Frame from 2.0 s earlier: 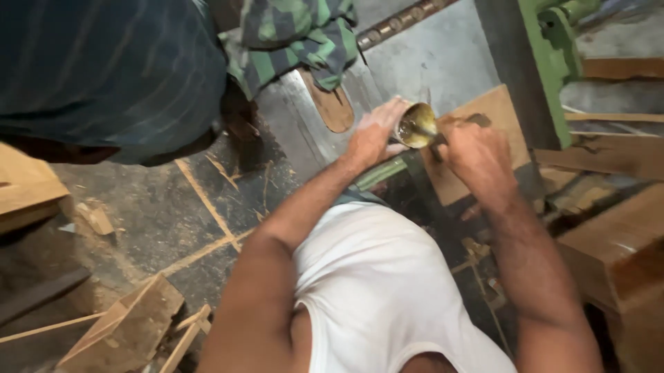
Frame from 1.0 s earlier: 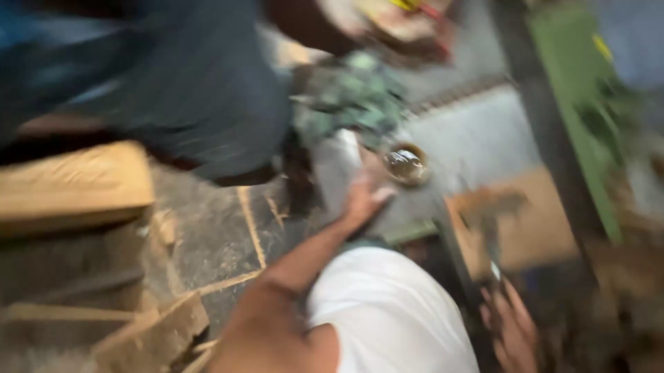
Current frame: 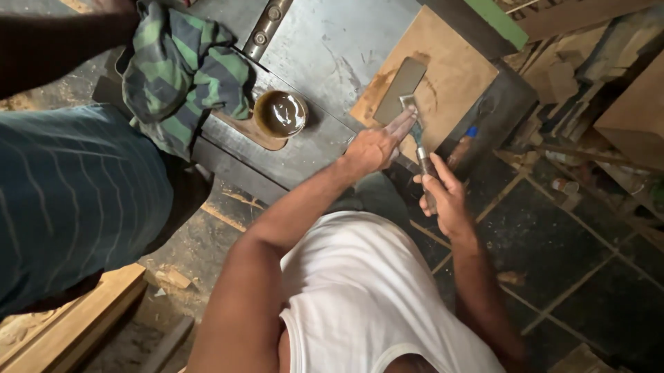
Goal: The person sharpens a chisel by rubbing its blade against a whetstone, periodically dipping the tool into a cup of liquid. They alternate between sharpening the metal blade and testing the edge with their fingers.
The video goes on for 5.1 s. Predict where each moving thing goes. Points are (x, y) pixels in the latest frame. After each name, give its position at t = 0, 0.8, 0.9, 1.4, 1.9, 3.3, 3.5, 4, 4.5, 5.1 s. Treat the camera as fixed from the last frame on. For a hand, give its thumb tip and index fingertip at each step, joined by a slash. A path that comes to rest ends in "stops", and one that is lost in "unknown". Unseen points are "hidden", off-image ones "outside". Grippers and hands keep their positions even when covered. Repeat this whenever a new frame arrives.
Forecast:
chisel with dark wooden handle: (421, 151) (406, 166) (419, 140) (422, 132) (414, 134) (411, 130) (394, 169) (390, 171) (389, 178) (397, 163)
left hand: (393, 148)/(411, 116) (384, 163)/(394, 138) (392, 136)/(398, 124) (397, 126)/(400, 116) (392, 128)/(402, 107) (394, 111)/(393, 111) (372, 159)/(388, 134) (371, 162)/(388, 137) (364, 162)/(385, 137) (376, 157)/(378, 151)
right hand: (426, 179)/(429, 155) (412, 189)/(416, 167) (422, 167)/(425, 146) (426, 158)/(431, 137) (417, 159)/(422, 138) (414, 151)/(418, 131) (397, 194)/(404, 170) (394, 196)/(400, 171) (394, 202)/(401, 179) (400, 189)/(407, 167)

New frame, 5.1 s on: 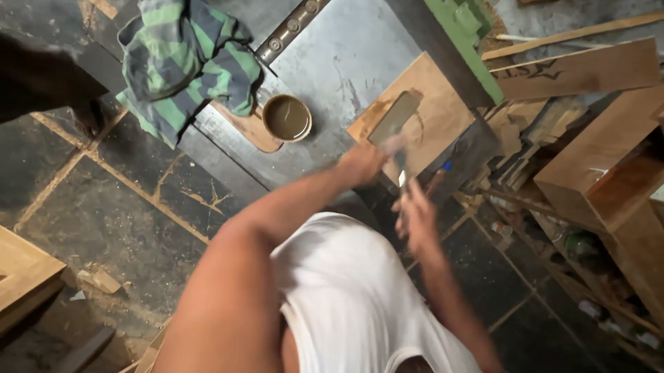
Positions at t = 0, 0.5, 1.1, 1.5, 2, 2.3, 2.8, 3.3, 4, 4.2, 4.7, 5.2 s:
chisel with dark wooden handle: (403, 176) (405, 171) (423, 155) (416, 164) (414, 159) (396, 188) (394, 185) (393, 184) (412, 152) (396, 188) (422, 154) (404, 171)
left hand: (378, 168)/(379, 163) (384, 158)/(398, 139) (402, 136)/(409, 124) (395, 152)/(394, 147) (391, 146)/(392, 144) (375, 168)/(397, 148) (374, 163)/(392, 141) (369, 167)/(388, 144) (392, 136)/(396, 128) (373, 166)/(393, 148) (404, 124)/(411, 111) (364, 122)/(371, 116)
right hand: (404, 201)/(410, 181) (407, 193)/(412, 173) (424, 176)/(428, 157) (416, 186)/(424, 169) (415, 180)/(420, 162) (397, 211)/(403, 191) (395, 206)/(400, 186) (395, 208)/(401, 187) (413, 175)/(419, 154) (398, 209)/(404, 188) (419, 180)/(429, 159) (405, 218)/(415, 187)

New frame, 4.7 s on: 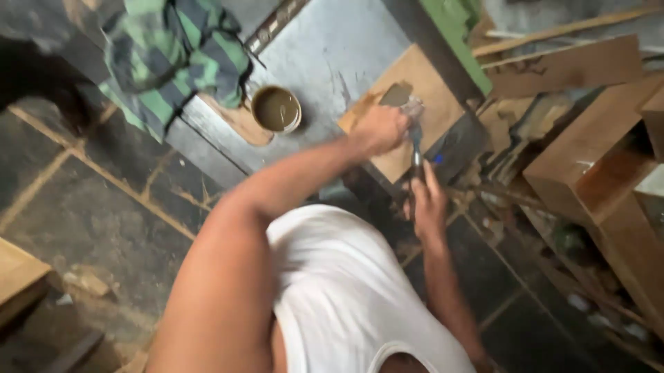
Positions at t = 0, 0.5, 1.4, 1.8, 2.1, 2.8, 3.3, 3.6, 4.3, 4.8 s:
chisel with dark wooden handle: (417, 155) (401, 170) (367, 181) (360, 177) (324, 148) (264, 100) (336, 108) (409, 148) (425, 158) (426, 158)
grey rectangular whetstone: (391, 100) (391, 100) (391, 100) (391, 100) (391, 100) (391, 100) (391, 100) (391, 100) (375, 104) (366, 106)
left hand: (400, 126)/(406, 113) (361, 117)/(368, 113) (321, 130)/(310, 136) (301, 116)/(301, 134) (203, 96)/(222, 97) (194, 150)/(204, 145) (283, 169)/(285, 169) (323, 141)/(320, 142) (397, 88)/(383, 60) (366, 139)/(351, 108)
right hand: (415, 181)/(424, 161) (402, 217)/(411, 186) (377, 221)/(382, 192) (374, 219)/(376, 188) (349, 184)/(346, 156) (278, 105)/(280, 104) (366, 128)/(367, 106) (421, 175)/(429, 161) (431, 189)/(429, 177) (436, 188)/(432, 175)

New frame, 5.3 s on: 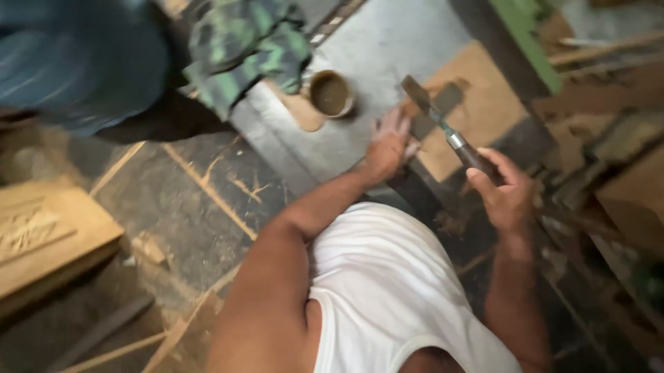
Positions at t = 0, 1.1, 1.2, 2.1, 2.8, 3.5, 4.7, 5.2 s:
chisel with dark wooden handle: (452, 138) (361, 100) (397, 97) (452, 182) (451, 184) (473, 170) (450, 179) (448, 179)
wooden-handled tool with blue cap: (478, 181) (478, 181) (478, 181) (478, 181) (514, 196) (512, 189) stops
left hand: (417, 149)/(408, 120) (365, 166)/(369, 144) (371, 170)/(372, 147) (445, 164)/(455, 134) (440, 168)/(450, 138) (457, 155)/(468, 138) (438, 170)/(440, 140) (429, 166)/(437, 137)
right hand: (471, 169)/(479, 149) (378, 106)/(386, 98) (427, 113)/(429, 91) (444, 203)/(464, 188) (504, 195)/(520, 186) (485, 176)/(475, 175) (451, 198)/(459, 179) (452, 194)/(458, 174)

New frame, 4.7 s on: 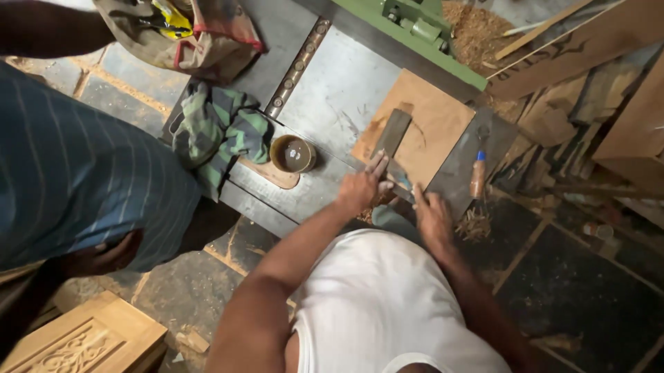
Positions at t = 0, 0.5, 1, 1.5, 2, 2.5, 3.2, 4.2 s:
chisel with dark wooden handle: (409, 189) (407, 190) (406, 188) (409, 186) (412, 177) (412, 164) (428, 177) (416, 168)
left hand: (391, 185)/(385, 158) (382, 184)/(380, 156) (384, 181)/(379, 151) (383, 186)/(379, 158) (388, 173)/(384, 145) (395, 157)/(386, 127) (408, 182)/(405, 152) (398, 189)/(389, 157)
right hand: (418, 206)/(417, 186) (417, 202)/(414, 182) (416, 203)/(413, 185) (415, 202)/(414, 185) (422, 193)/(420, 175) (421, 175)/(425, 172) (441, 177)/(427, 178) (432, 180)/(432, 168)

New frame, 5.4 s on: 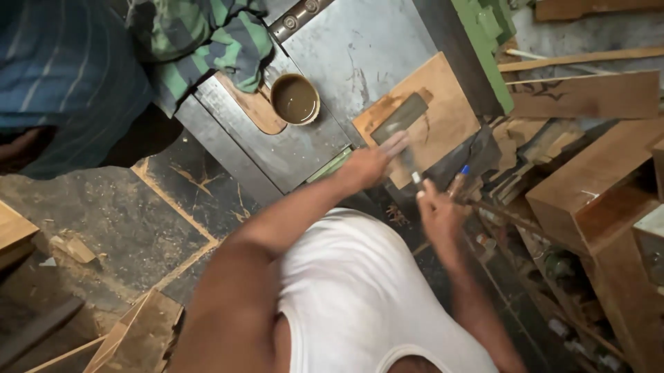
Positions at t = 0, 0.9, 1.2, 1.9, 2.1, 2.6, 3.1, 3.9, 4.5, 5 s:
chisel with dark wooden handle: (416, 177) (434, 170) (416, 174) (434, 159) (419, 186) (418, 181) (409, 178) (418, 176) (444, 157) (381, 128)
left hand: (385, 174)/(404, 139) (419, 159)/(425, 128) (395, 164)/(398, 132) (421, 145)/(423, 113) (395, 172)/(391, 149) (398, 163)/(404, 136) (393, 159)/(399, 129) (399, 159)/(406, 130) (412, 171)/(424, 142) (343, 170)/(341, 141)
right hand: (421, 195)/(427, 181) (426, 187)/(444, 174) (416, 192)/(429, 174) (428, 185)/(442, 167) (419, 203)/(431, 186) (417, 201)/(429, 183) (410, 198)/(420, 180) (415, 198)/(427, 179) (449, 180)/(441, 168) (409, 154)/(409, 132)

